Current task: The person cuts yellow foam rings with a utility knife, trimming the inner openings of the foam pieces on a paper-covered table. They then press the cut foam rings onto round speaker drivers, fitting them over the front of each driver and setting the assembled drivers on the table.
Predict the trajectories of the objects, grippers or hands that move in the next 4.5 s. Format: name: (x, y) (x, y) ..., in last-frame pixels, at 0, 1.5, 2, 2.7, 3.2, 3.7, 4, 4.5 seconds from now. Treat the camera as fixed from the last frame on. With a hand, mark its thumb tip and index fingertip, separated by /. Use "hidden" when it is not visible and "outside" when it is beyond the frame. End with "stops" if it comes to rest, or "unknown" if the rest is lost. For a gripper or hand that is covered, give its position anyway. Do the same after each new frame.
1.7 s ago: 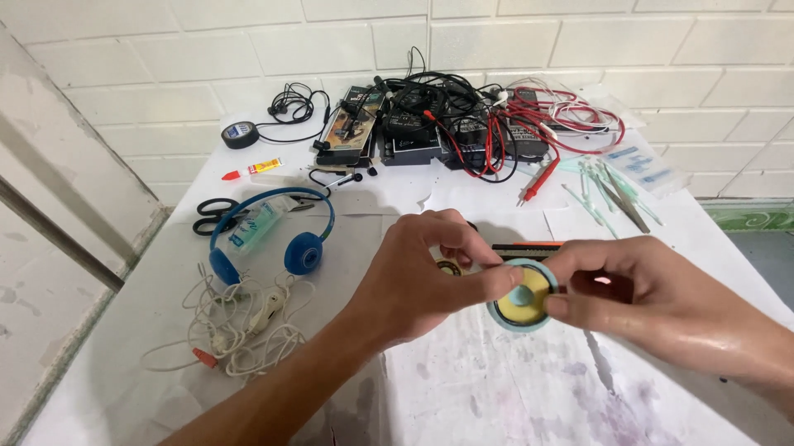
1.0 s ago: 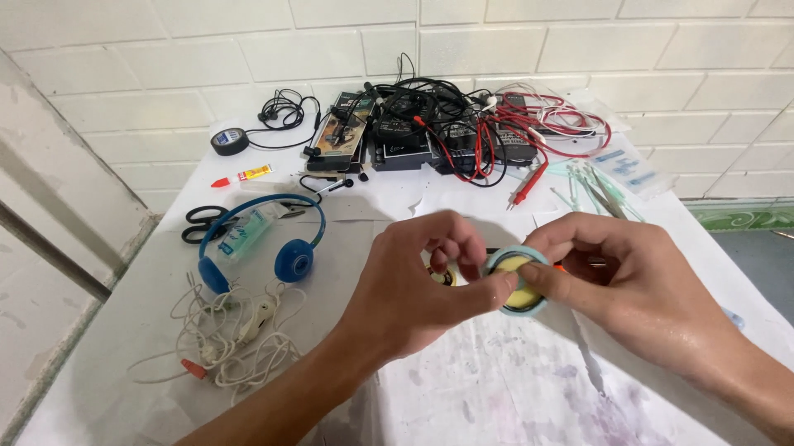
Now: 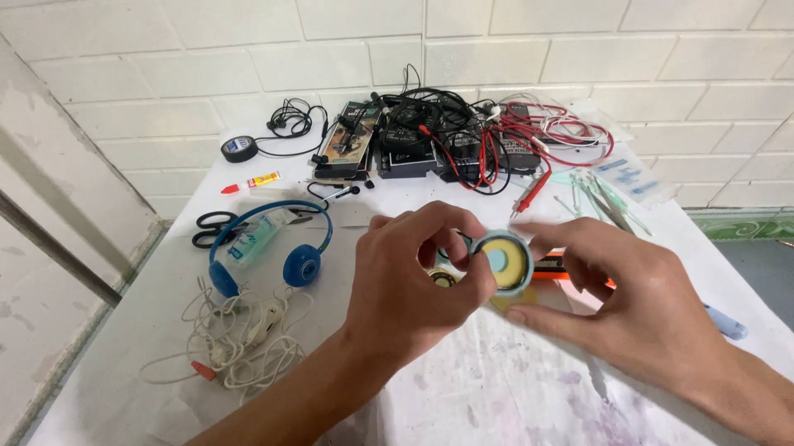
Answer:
light blue round speaker housing with yellow foam: (501, 263) (515, 270) (510, 267) (505, 275) (503, 283) (500, 276) (453, 220) (390, 225)
yellow foam ring: (515, 301) (515, 301) (515, 301) (515, 301) (515, 301) (515, 301) (515, 301) (494, 295)
left hand: (480, 264)/(480, 246) (491, 258)/(506, 269) (485, 252)/(498, 274) (481, 275)/(492, 226) (484, 287)/(490, 245) (483, 286)/(489, 247) (437, 223)/(441, 201) (381, 231)/(379, 211)
right hand: (518, 317)/(517, 234) (527, 310)/(522, 236) (516, 302)/(512, 235) (512, 309)/(517, 238) (516, 310)/(507, 251) (521, 312)/(511, 236) (553, 263)/(546, 237) (520, 323)/(506, 299)

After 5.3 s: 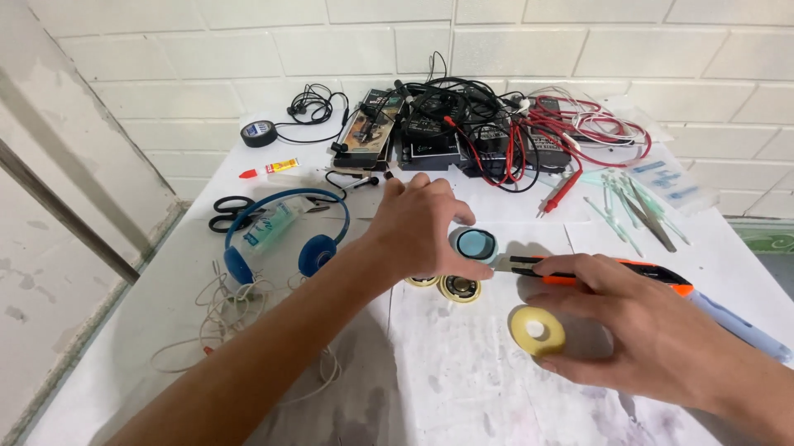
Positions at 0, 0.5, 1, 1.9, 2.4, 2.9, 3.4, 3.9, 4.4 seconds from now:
light blue round speaker housing with black rim: (474, 244) (518, 327) (507, 361) (528, 320) (527, 294) (544, 301) (536, 306) (533, 317) (527, 308)
yellow foam ring: (536, 330) (585, 347) (518, 376) (529, 333) (530, 308) (544, 312) (542, 323) (539, 326) (532, 318)
left hand: (482, 280)/(463, 231) (503, 365)/(520, 317) (461, 332)/(456, 313) (528, 339)/(499, 318) (520, 309)/(510, 296) (523, 310)/(507, 316) (529, 317)/(541, 295) (516, 320)/(511, 304) (536, 323)/(536, 290)
right hand: (552, 363)/(535, 312) (603, 393)/(567, 341) (550, 411)/(513, 325) (559, 339)/(550, 332) (559, 322)/(531, 280) (563, 309)/(555, 312) (556, 300)/(532, 296) (552, 322)/(534, 293) (567, 309)/(542, 306)

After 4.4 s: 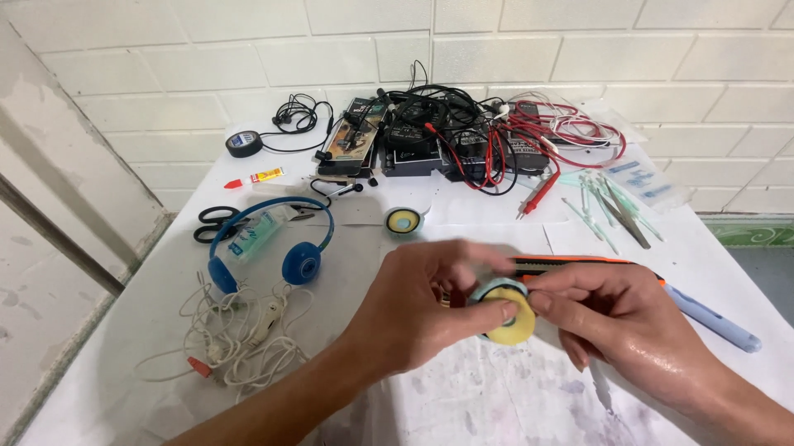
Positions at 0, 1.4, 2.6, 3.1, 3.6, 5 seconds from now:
light blue round speaker housing with black rim: (501, 305) (503, 311) (503, 290) (521, 294) (496, 329) (480, 334)
yellow foam ring: (506, 315) (504, 313) (504, 292) (521, 298) (497, 328) (478, 333)
left hand: (508, 319)/(508, 287) (512, 311)/(516, 294) (503, 297)/(515, 279) (505, 309)/(501, 289) (490, 321)/(472, 279) (407, 239)/(406, 232)
right hand: (542, 305)/(518, 302) (538, 313)/(519, 300) (546, 308)/(523, 277) (531, 320)/(522, 275) (552, 279)/(545, 260) (499, 345)/(474, 324)

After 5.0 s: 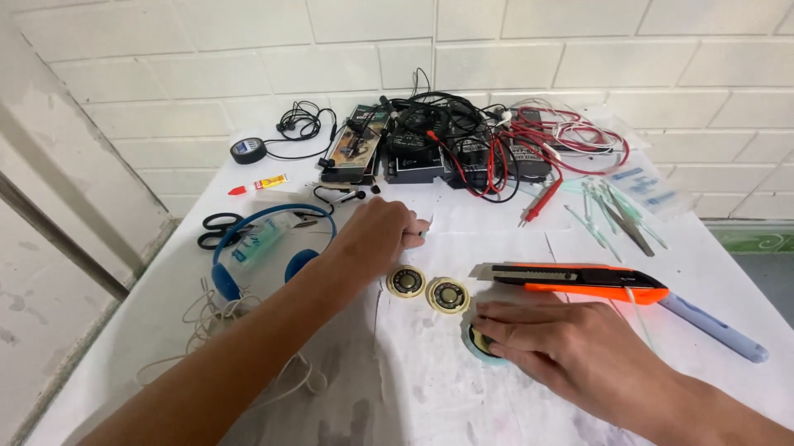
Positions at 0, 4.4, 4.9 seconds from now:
light blue round speaker housing with yellow foam: (416, 232) (465, 334) (465, 334)
light blue round speaker housing with black rim: (486, 339) (531, 339) (531, 339)
yellow foam ring: (484, 338) (531, 339) (531, 339)

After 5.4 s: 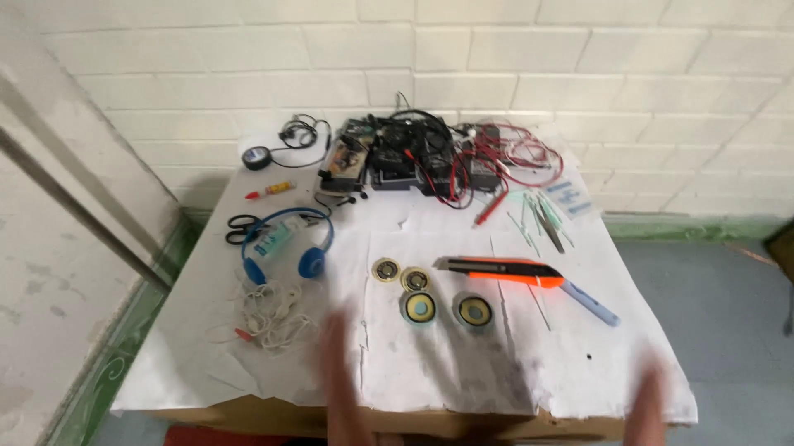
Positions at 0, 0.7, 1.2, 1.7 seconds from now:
light blue round speaker housing with yellow foam: (418, 308) (418, 308) (381, 261) (376, 224)
gold-rimmed round speaker driver: (414, 279) (414, 279) (433, 276) (495, 232)
left hand: (336, 352)/(334, 349) (437, 320)/(430, 273) (391, 264)/(383, 221) (377, 217)/(370, 202)

